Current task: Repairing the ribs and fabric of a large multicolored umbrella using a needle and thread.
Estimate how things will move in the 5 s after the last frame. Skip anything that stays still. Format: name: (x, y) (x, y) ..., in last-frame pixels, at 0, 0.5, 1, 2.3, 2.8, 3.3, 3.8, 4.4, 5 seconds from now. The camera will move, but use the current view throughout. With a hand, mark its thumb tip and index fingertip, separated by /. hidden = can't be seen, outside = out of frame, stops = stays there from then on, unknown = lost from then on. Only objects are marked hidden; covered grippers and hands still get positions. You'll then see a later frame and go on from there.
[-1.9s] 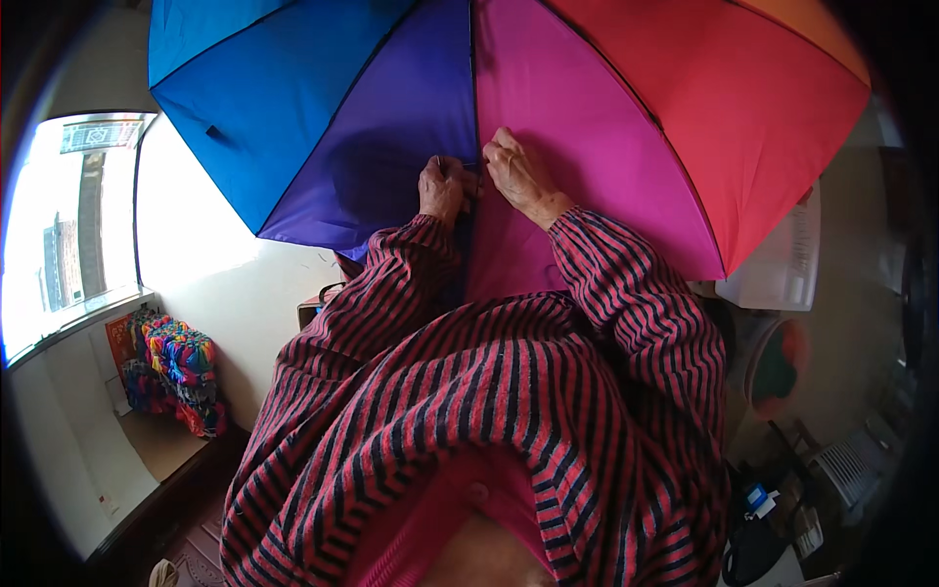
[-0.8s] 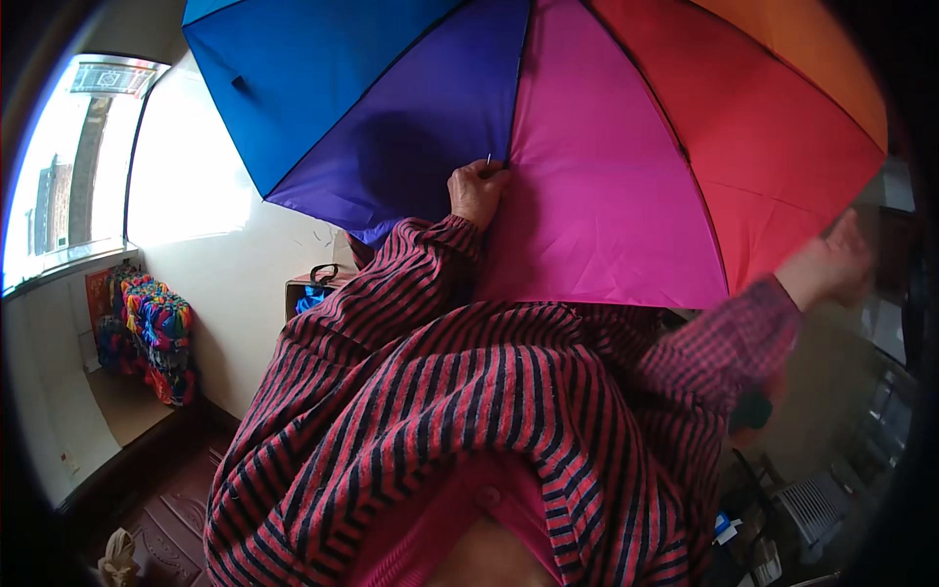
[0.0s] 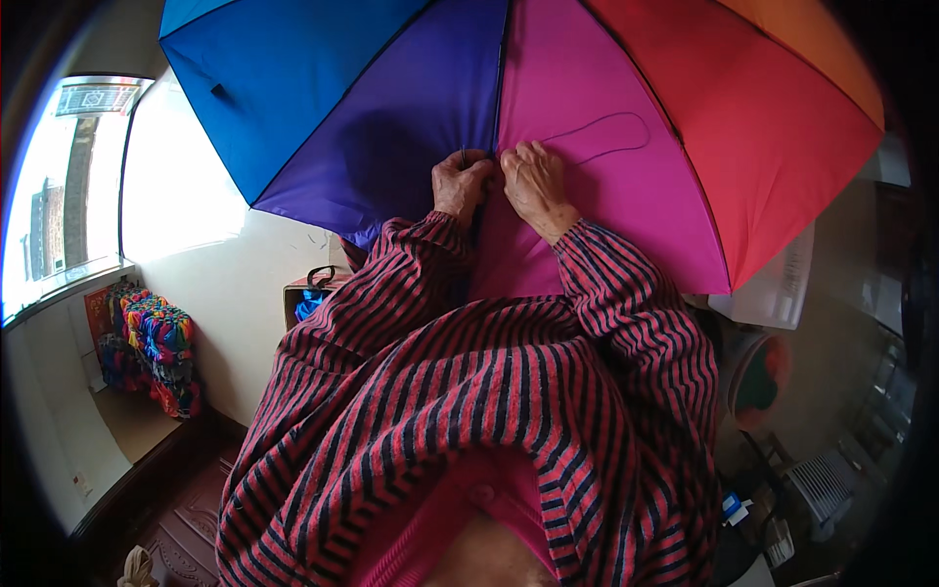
large rainbow umbrella: (514, 91) (514, 93) (510, 89) (511, 85) (513, 72) (516, 79) (516, 83) (514, 73) (520, 72)
sewing needle with purple thread: (500, 157) (492, 151) (496, 158) (492, 160) (824, 209) (518, 135) (503, 153) stops
left hand: (491, 162)/(488, 158) (480, 153)/(486, 155) (473, 150)/(479, 160) (475, 156)/(479, 166) (489, 158)/(484, 155) stops
right hand: (512, 165)/(512, 165) (503, 151)/(505, 150) (508, 151)/(513, 150) (504, 158)/(505, 156) (822, 213)/(826, 200) (521, 140)/(524, 143) (510, 157)/(512, 158) stops

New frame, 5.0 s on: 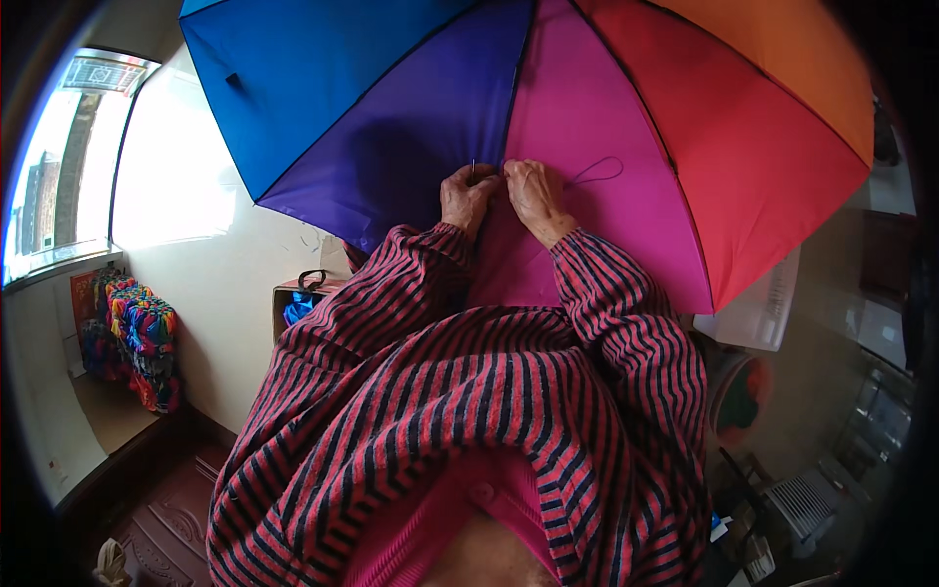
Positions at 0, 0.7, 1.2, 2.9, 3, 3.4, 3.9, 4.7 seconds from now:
large rainbow umbrella: (528, 97) (546, 81) (544, 89) (551, 87) (551, 85) (549, 84) (543, 80) (550, 85)
sewing needle with purple thread: (503, 170) (514, 126) (852, 90) (825, 62) (719, 87) (525, 173) (554, 104) (536, 135)
small dark thread snips: (472, 169) (464, 174) hidden hidden hidden (453, 156) (463, 163) hidden
left hand: (497, 179)/(494, 175) (483, 179)/(481, 177) (500, 175)/(496, 171) (471, 200)/(495, 176) (482, 197)/(503, 175) (487, 161)/(492, 164) (487, 166)/(490, 170) (488, 198)/(479, 189)
right hand: (511, 173)/(512, 174) (511, 139)/(512, 140) unknown

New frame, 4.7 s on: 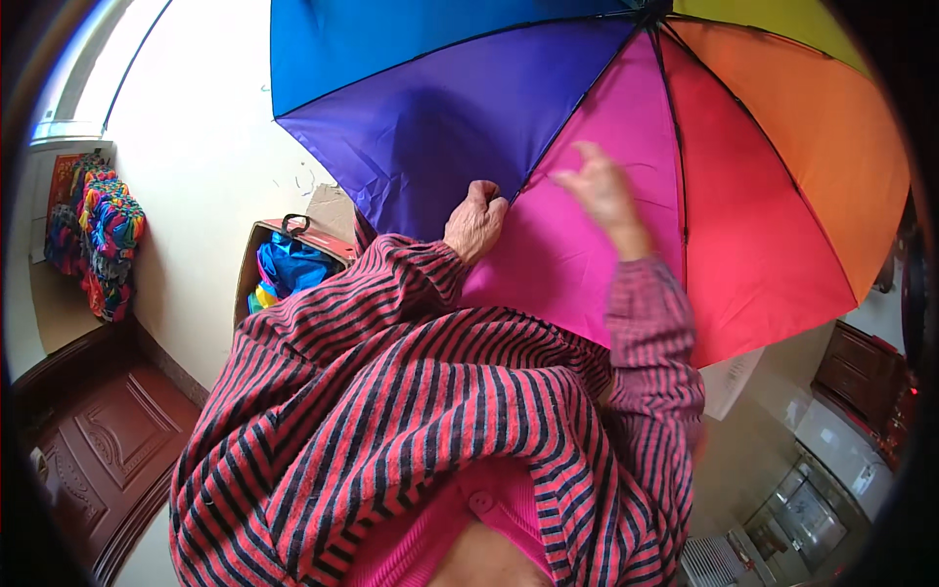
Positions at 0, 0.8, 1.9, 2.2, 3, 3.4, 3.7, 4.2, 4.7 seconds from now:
large rainbow umbrella: (602, 110) (601, 107) (624, 59) (621, 63) (618, 61) (617, 60) (615, 57) (610, 56) (625, 59)
sewing needle with purple thread: (571, 154) (505, 165) (586, 93) (582, 96) (578, 100) (577, 96) (577, 90) (810, 262) (603, 100)
small dark thread snips: hidden hidden (552, 72) (539, 72) (529, 69) (528, 66) (535, 68) stops
left hand: (498, 199)/(490, 187) (516, 185)/(510, 184) (577, 91)/(567, 82) (571, 92)/(565, 87) (554, 69)/(555, 78) (555, 71)/(557, 79) (561, 76)/(562, 80) (573, 97)/(563, 78) (558, 83)/(561, 81)
right hand: (579, 162)/(588, 163) (513, 158)/(508, 156) (604, 85)/(608, 94) (589, 101)/(595, 102) (583, 97)/(600, 92) (582, 95)/(603, 88) (581, 94)/(596, 91) (811, 276)/(814, 270) (612, 101)/(615, 101)

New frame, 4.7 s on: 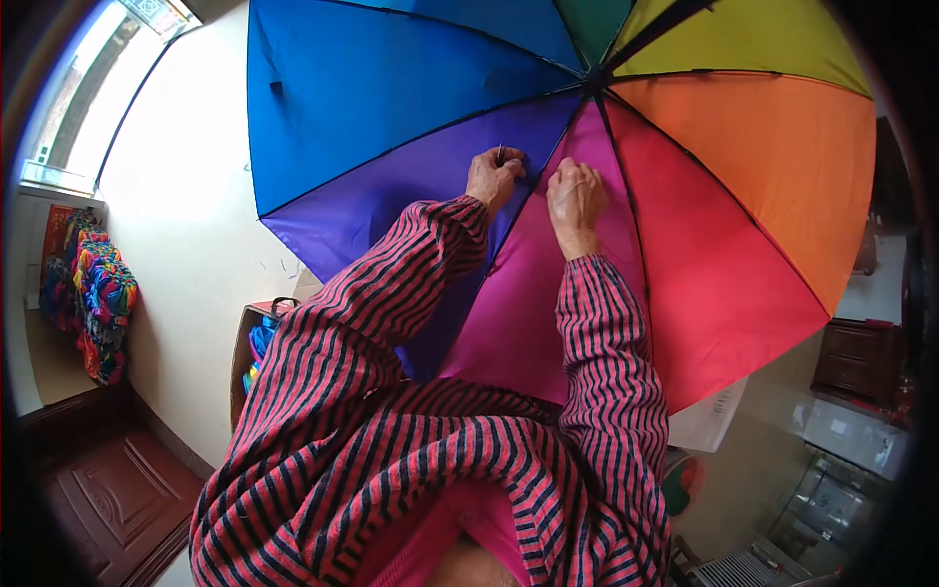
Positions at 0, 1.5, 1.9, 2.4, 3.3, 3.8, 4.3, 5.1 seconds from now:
sewing needle with purple thread: (556, 172) (543, 176) (545, 175) (735, 251) (545, 178) (531, 158) (830, 188) (555, 170)
small dark thread snips: (499, 156) (512, 157) (514, 157) (511, 170) (517, 175) (500, 166) (517, 156) (502, 160)
left hand: (517, 162)/(520, 159) (529, 161)/(531, 168) (530, 161)/(528, 166) (529, 176)/(524, 169) (533, 181)/(530, 168) (524, 172)/(516, 152) (528, 167)/(528, 158) (527, 163)/(529, 165)
right hand: (564, 171)/(567, 171) (548, 174)/(557, 166) (549, 173)/(555, 170) (749, 245)/(754, 240) (553, 180)/(554, 179) (549, 155)/(551, 156) (848, 183)/(831, 185) (569, 153)/(565, 153)

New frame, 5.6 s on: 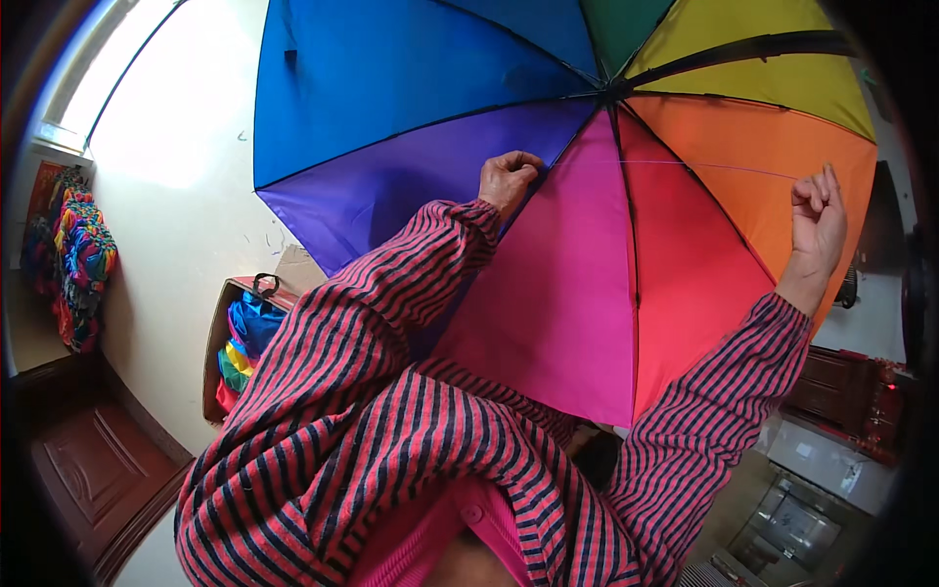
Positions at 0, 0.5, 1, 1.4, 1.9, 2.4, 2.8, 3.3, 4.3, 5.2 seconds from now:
large rainbow umbrella: (587, 132) (594, 129) (603, 134) (600, 126) (590, 134) (584, 123) (582, 126) (592, 134) (588, 178) (586, 143)
sewing needle with purple thread: (800, 179) (884, 194) (567, 165) (580, 162) (784, 231) (92, 146) (158, 260) (155, 366) (613, 334) (578, 242)
small dark thread snips: (516, 166) (540, 181) (518, 145) (524, 150) (533, 163) (520, 164) hidden hidden hidden hidden
left hand: (538, 172)/(541, 166) (551, 181)/(556, 168) (549, 147)/(553, 151) (549, 157)/(551, 160) (546, 172)/(542, 164) (541, 164)/(539, 154) (548, 166)/(541, 148) (555, 164)/(551, 150) (519, 233)/(509, 207) (512, 234)/(503, 221)
right hand: (831, 170)/(826, 157) (879, 163)/(861, 151) (569, 183)/(569, 179) (587, 152)/(584, 153) (787, 230)/(772, 205) (171, 186)/(167, 157) (199, 281)/(193, 264) (200, 377)/(200, 361) (615, 337)/(613, 336) (582, 244)/(583, 242)

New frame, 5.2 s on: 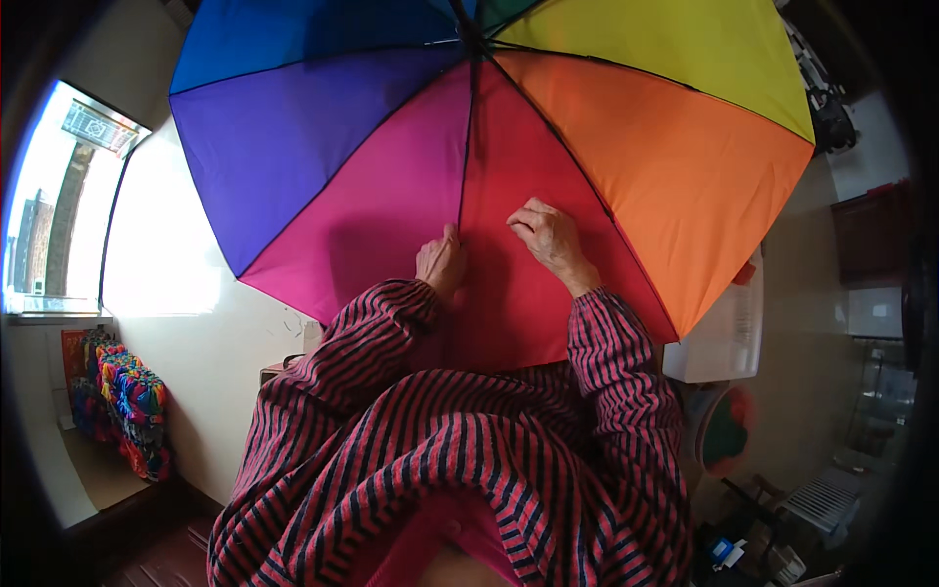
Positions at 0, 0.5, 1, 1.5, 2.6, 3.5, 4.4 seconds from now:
large rainbow umbrella: (481, 125) (473, 175) (483, 180) (484, 173) (484, 167) (481, 171) (477, 170)
sewing needle with purple thread: (511, 222) (515, 227) (494, 218) (468, 239) (468, 245) (467, 243) (509, 193)
left hand: (456, 243)/(444, 235) (458, 256)/(449, 250) (460, 251)/(456, 255) (457, 246)/(457, 248) (444, 234)/(446, 241) (442, 234)/(444, 243) (462, 242)/(461, 239)
right hand: (514, 222)/(515, 219) (518, 230)/(518, 227) (496, 223)/(497, 224) (476, 244)/(478, 245) (476, 243)/(480, 237) (477, 245)/(479, 239) (537, 190)/(539, 192)

